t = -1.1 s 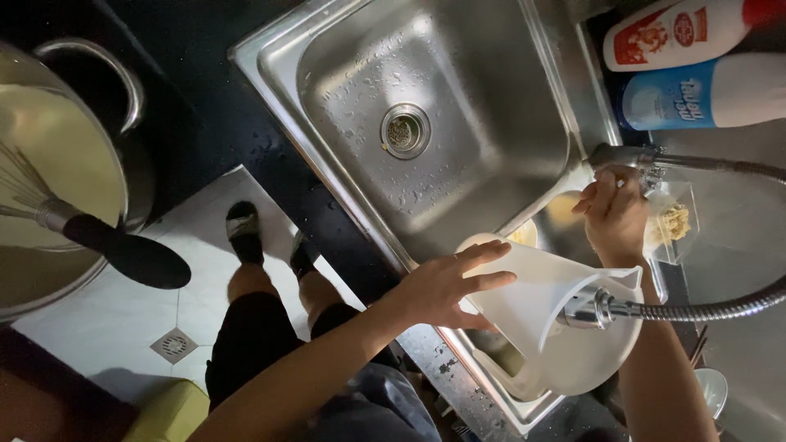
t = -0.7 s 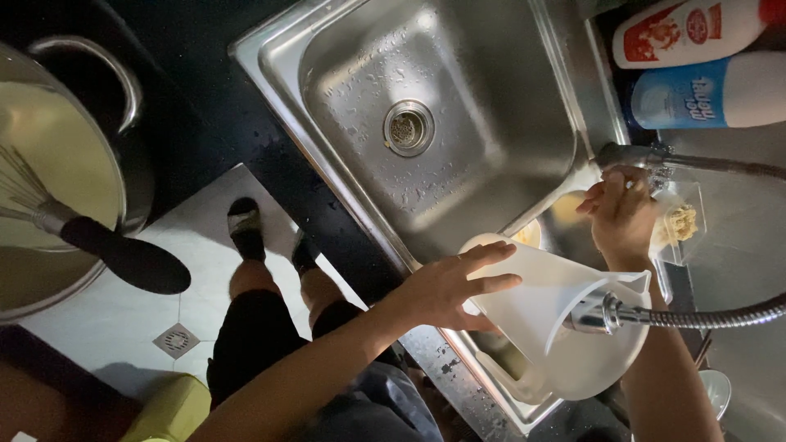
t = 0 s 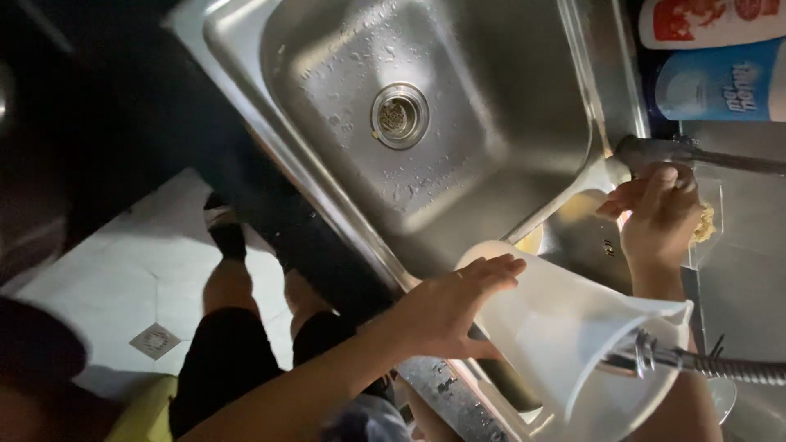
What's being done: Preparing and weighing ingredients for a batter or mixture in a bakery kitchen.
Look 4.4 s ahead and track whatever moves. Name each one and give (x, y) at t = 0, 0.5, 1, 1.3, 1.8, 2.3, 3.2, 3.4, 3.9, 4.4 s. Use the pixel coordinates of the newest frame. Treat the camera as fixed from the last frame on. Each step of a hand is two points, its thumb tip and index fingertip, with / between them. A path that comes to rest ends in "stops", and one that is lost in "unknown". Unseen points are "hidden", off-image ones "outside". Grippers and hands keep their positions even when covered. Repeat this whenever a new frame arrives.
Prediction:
translucent white plastic measuring jug: (575, 341) (575, 330) (578, 326) (577, 323) (578, 324) (577, 322) (584, 372) (579, 367) (570, 356) (555, 339)
flexible chrome faucet spout: (731, 367) (731, 367) (731, 367) (731, 367) (731, 367) (731, 367) outside outside outside outside
metal faucet lever handle: (657, 179) (652, 177) (646, 182) (649, 182) (647, 179) (649, 175) (662, 204) stops
left hand: (499, 359)/(514, 281) (502, 357)/(514, 286) (500, 355)/(513, 289) (500, 353)/(512, 285) (499, 351)/(517, 290) (499, 351)/(514, 287) (516, 384)/(545, 292) (511, 385)/(542, 290) (504, 386)/(539, 283) (476, 365)/(468, 354)
right hand: (665, 170)/(642, 178) (683, 165)/(645, 183) (656, 178)/(633, 188) (657, 174)/(632, 187) (673, 173)/(643, 192) (690, 166)/(654, 187) (769, 434)/(780, 386) outside (722, 237)/(694, 218) (694, 327)/(611, 287)

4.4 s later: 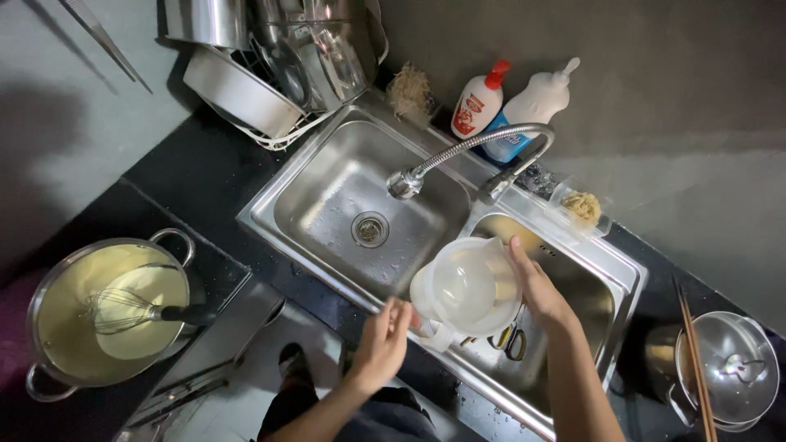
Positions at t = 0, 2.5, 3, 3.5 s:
translucent white plastic measuring jug: (467, 291) hidden outside outside
flexible chrome faucet spout: (481, 139) (481, 139) (456, 161) (403, 214)
right hand: (516, 241)/(489, 250) (502, 186)/(515, 197) (418, 171)/(432, 185) (217, 331)/(224, 297)

